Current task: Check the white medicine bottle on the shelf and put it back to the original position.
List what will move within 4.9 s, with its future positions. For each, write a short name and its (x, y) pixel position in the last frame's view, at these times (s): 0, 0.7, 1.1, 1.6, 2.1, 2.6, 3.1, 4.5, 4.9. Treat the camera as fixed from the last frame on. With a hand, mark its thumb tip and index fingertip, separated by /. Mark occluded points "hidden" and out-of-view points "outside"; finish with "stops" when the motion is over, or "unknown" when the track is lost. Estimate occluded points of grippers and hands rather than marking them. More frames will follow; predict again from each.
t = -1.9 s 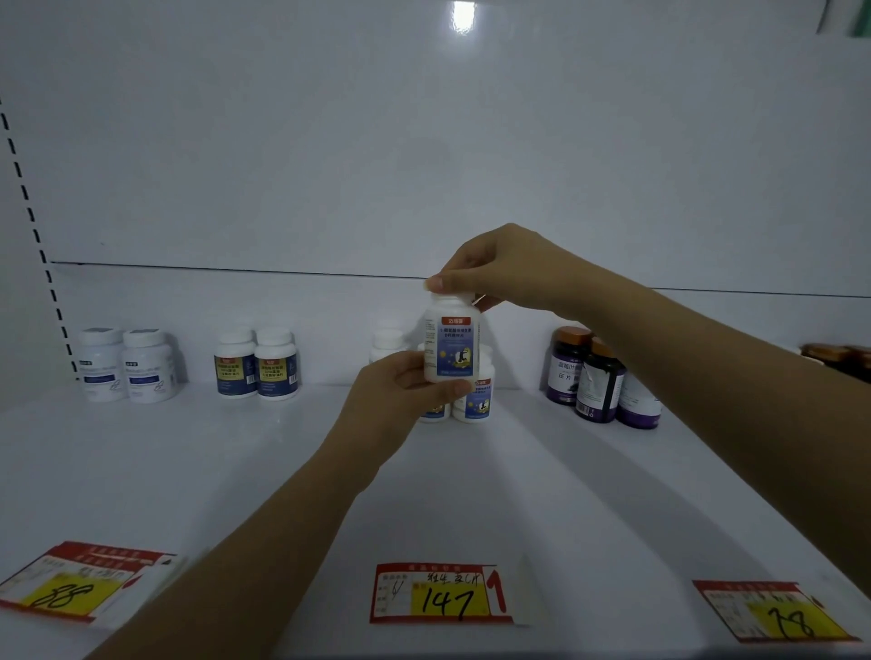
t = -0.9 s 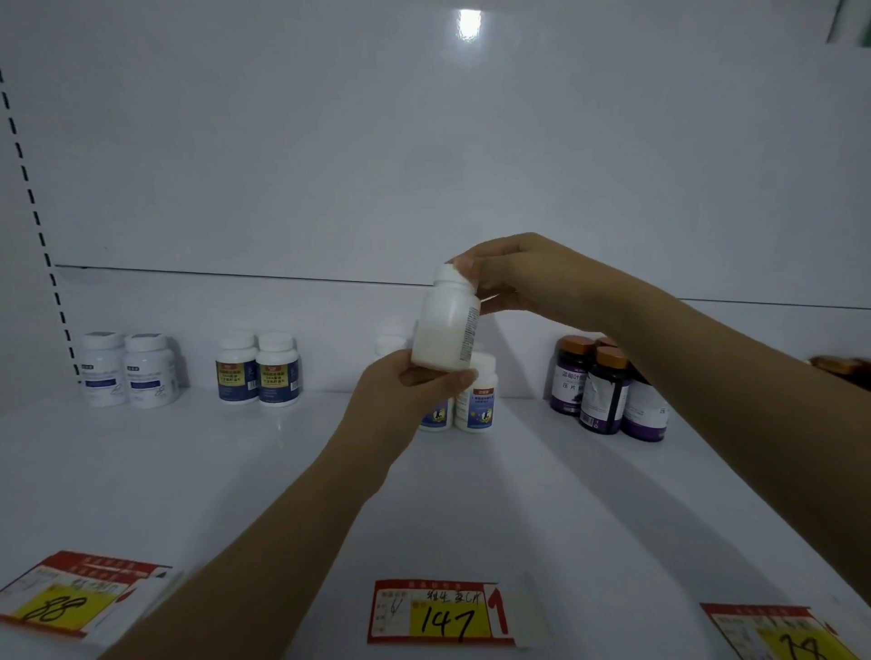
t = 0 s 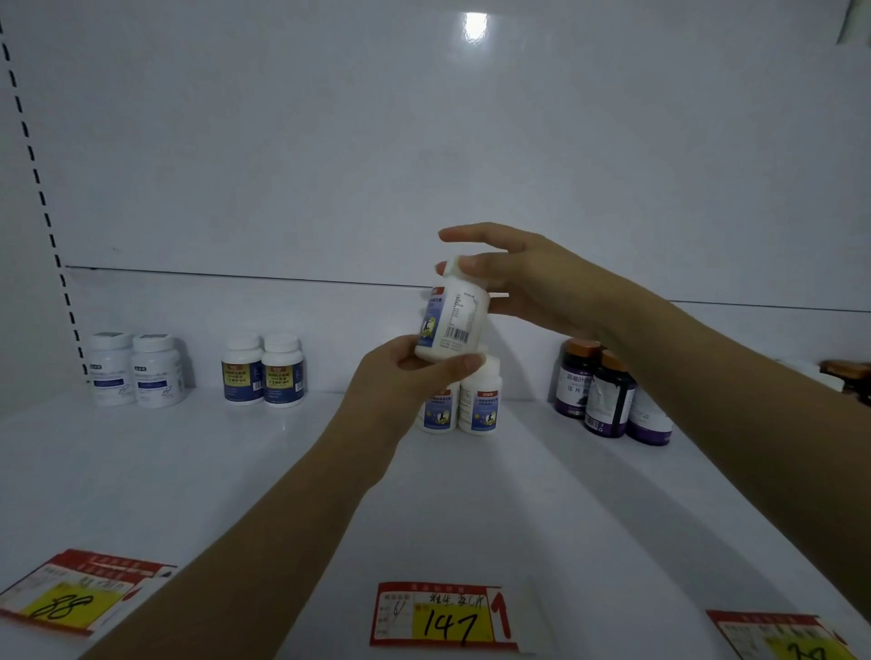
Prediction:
white medicine bottle with blue label: (453, 312) (464, 315) (456, 272) (475, 229) (474, 317) (472, 302) (458, 323) (431, 354) (431, 354)
left hand: (474, 359)/(461, 341) (478, 362)/(462, 329) (462, 304)/(428, 255) (490, 273)/(468, 266) (470, 306)/(470, 346) (486, 367)/(470, 320) (468, 369)/(448, 327) (450, 452)/(402, 414) (451, 449)/(400, 413)
right hand: (455, 265)/(435, 244) (454, 279)/(445, 279) (447, 295)/(456, 227) (457, 177)/(466, 189) (453, 270)/(465, 294) (463, 268)/(476, 241) (455, 274)/(452, 274) (456, 325)/(470, 322) (459, 332)/(469, 324)

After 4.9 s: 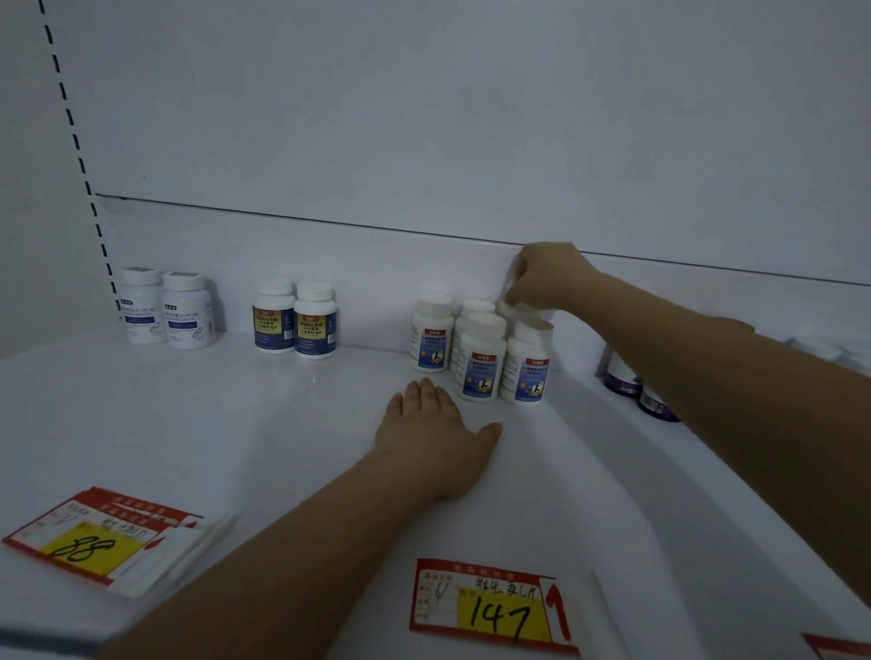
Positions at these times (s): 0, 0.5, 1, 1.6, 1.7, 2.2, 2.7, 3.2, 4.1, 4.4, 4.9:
white medicine bottle with blue label: (524, 314) (504, 236) (505, 286) (501, 286) (504, 288) (507, 295) (516, 297) (524, 278) (530, 290) (526, 268) (545, 213)
left hand: (495, 419)/(439, 376) (520, 311)/(476, 297) (526, 344)/(512, 325) (515, 357)/(500, 306) (517, 357)/(503, 308) (533, 356)/(500, 313) (544, 346)/(499, 300) (555, 338)/(521, 301) (556, 348)/(525, 303) (537, 334)/(512, 274) (560, 261)/(516, 181)
right hand: (509, 293)/(520, 284) (483, 168)/(512, 178) (493, 220)/(505, 256) (498, 218)/(507, 229) (501, 220)/(508, 233) (509, 219)/(499, 238) (517, 227)/(509, 218) (534, 229)/(511, 211) (530, 231)/(516, 270) (532, 238)/(523, 217) (538, 235)/(562, 140)

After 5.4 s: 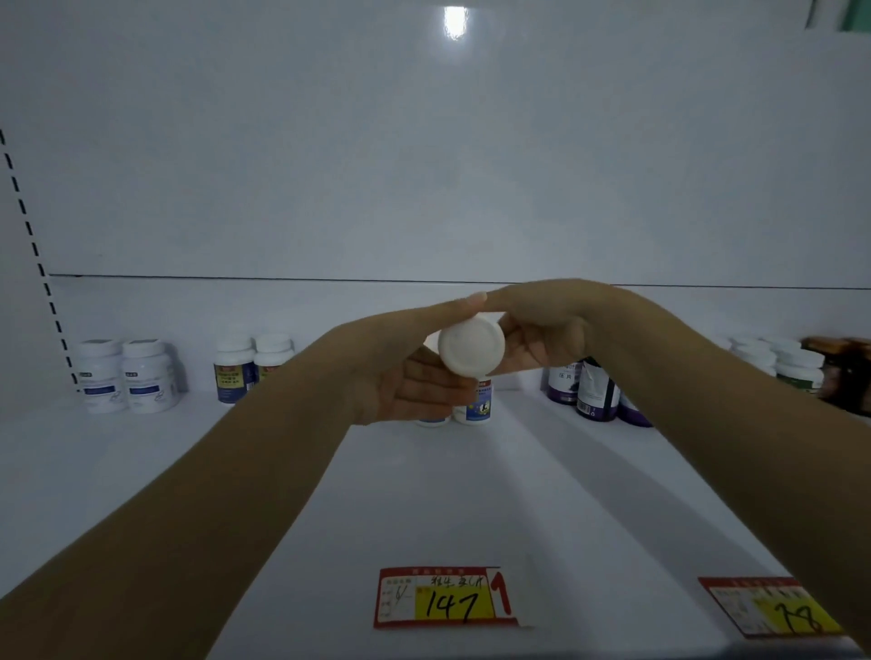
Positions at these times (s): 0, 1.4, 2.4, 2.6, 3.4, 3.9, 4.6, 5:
white medicine bottle with blue label: (471, 343) (468, 290) (468, 350) (463, 345) stops
brown medicine bottle with orange cap: (597, 389) (597, 389) (597, 389) (597, 389) (597, 389) (735, 384) (866, 313) outside
left hand: (488, 303)/(467, 373) (465, 394)/(436, 378) (453, 443)/(405, 409) (455, 448)/(401, 420) (636, 440)/(559, 405) (636, 447)/(559, 414) (666, 369)/(618, 348) (722, 382)/(681, 363)
right hand: (461, 309)/(469, 342) (460, 253)/(465, 240) (464, 327)/(471, 332) (495, 318)/(503, 319) (616, 334)/(616, 331) (595, 347)/(598, 333) (656, 273)/(634, 265) (686, 276)/(657, 286)

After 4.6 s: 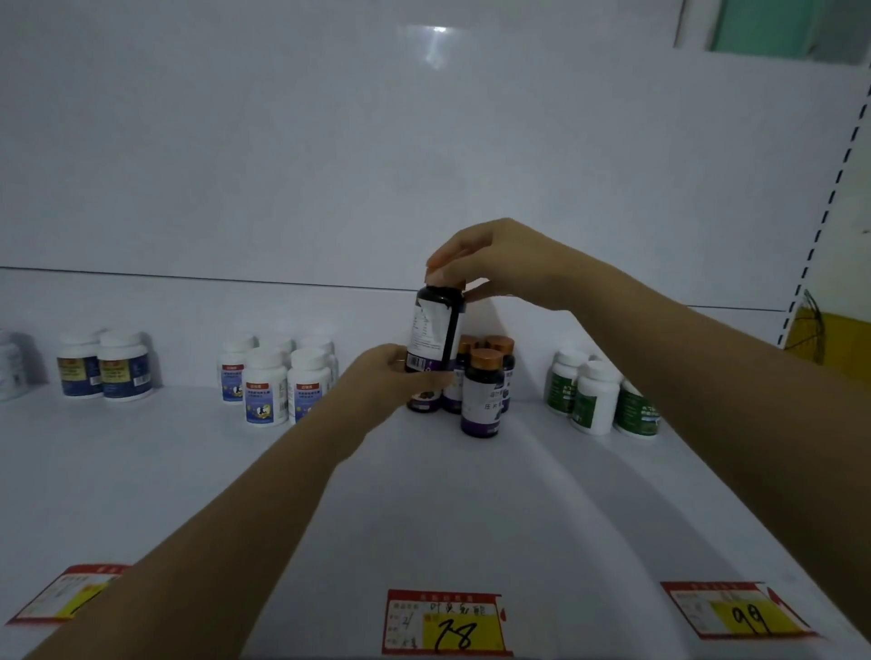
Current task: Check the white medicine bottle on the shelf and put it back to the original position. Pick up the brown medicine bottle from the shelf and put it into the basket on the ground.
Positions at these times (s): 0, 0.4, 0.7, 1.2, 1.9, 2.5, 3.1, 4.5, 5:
brown medicine bottle with orange cap: (435, 324) (459, 336) (475, 346) (471, 347) (474, 339) (475, 360) (492, 400) hidden outside
left hand: (454, 378)/(431, 355) (484, 393)/(467, 373) (498, 400)/(477, 382) (497, 401)/(477, 383) (494, 395)/(468, 363) (456, 403)/(430, 377) (438, 429)/(401, 414) unknown
right hand: (437, 281)/(430, 272) (453, 285)/(448, 294) (469, 295)/(461, 307) (465, 297)/(458, 307) (458, 280)/(464, 288) (451, 322)/(459, 296) (465, 371)/(479, 351) unknown

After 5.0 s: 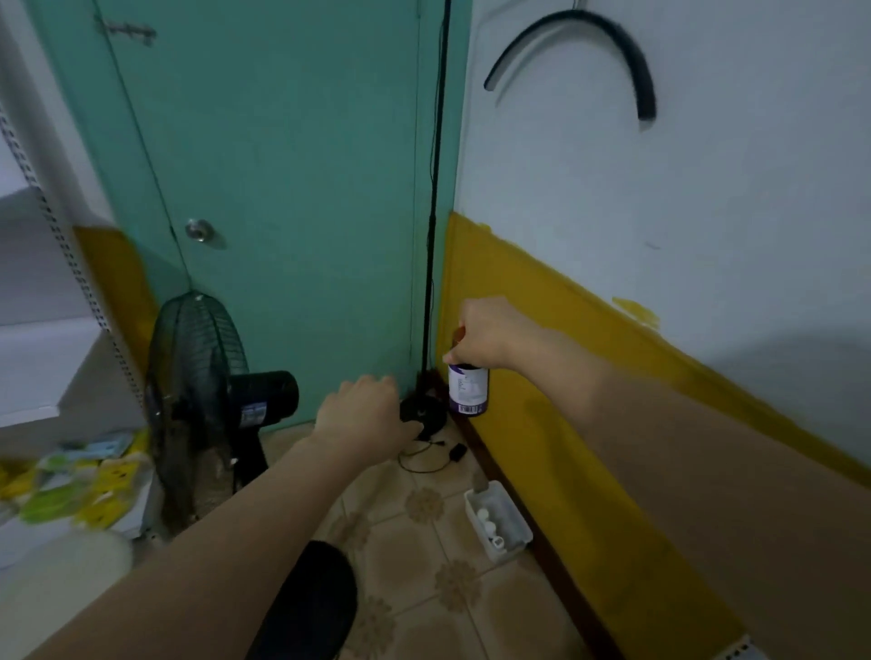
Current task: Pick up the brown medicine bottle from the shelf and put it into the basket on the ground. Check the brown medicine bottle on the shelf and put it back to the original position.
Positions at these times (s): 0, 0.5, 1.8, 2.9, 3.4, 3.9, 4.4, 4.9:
brown medicine bottle with orange cap: (468, 376) (472, 322) (471, 482) (478, 473) (478, 473) hidden hidden hidden
left hand: (421, 418)/(388, 399) (459, 364)/(444, 357) (461, 503)/(457, 492) (477, 433)/(471, 424) (517, 309)/(508, 297) (640, 282)/(646, 260) unknown
right hand: (440, 357)/(462, 344) (475, 334)/(488, 324) (477, 494)/(479, 493) (486, 432)/(488, 423) (532, 311)/(538, 298) (697, 288)/(714, 270) unknown

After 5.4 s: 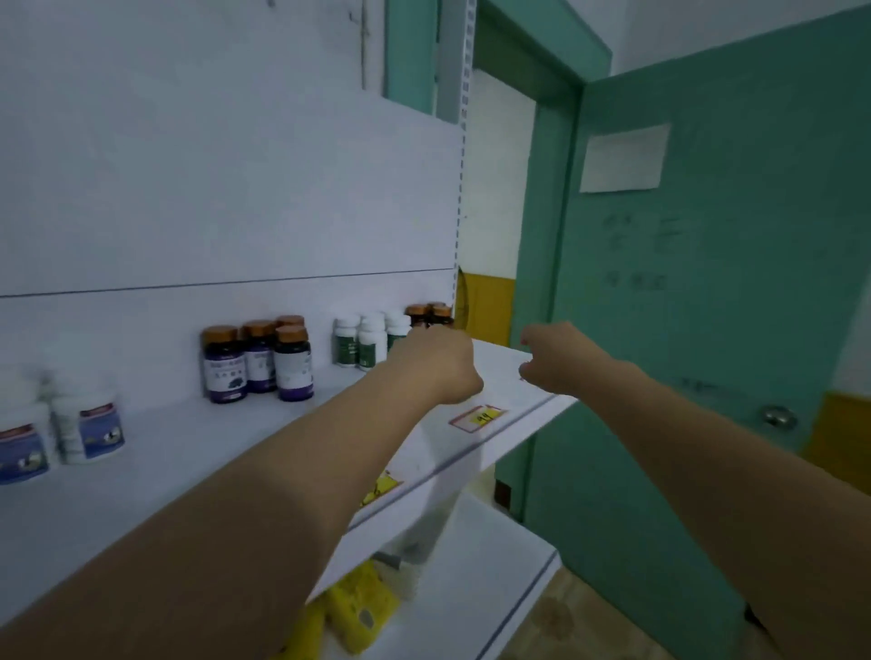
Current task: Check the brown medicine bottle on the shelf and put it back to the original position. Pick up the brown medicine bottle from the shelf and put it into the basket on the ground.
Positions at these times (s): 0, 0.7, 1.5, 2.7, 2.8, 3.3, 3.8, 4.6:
brown medicine bottle with orange cap: (293, 363) (293, 363) (290, 361) (300, 323) (298, 326) (319, 351) (312, 355) hidden
left hand: (476, 374)/(459, 360) (290, 418)/(234, 415) (288, 425)/(229, 416) (334, 355)/(303, 345) (328, 357)/(293, 345) (280, 378)/(251, 377) (271, 383)/(229, 386) unknown
right hand: (526, 362)/(525, 347) (304, 326)/(304, 317) (270, 330)/(282, 321) (295, 284)/(281, 282) (298, 299)/(281, 288) (304, 333)/(298, 314) (296, 335)/(292, 320) unknown

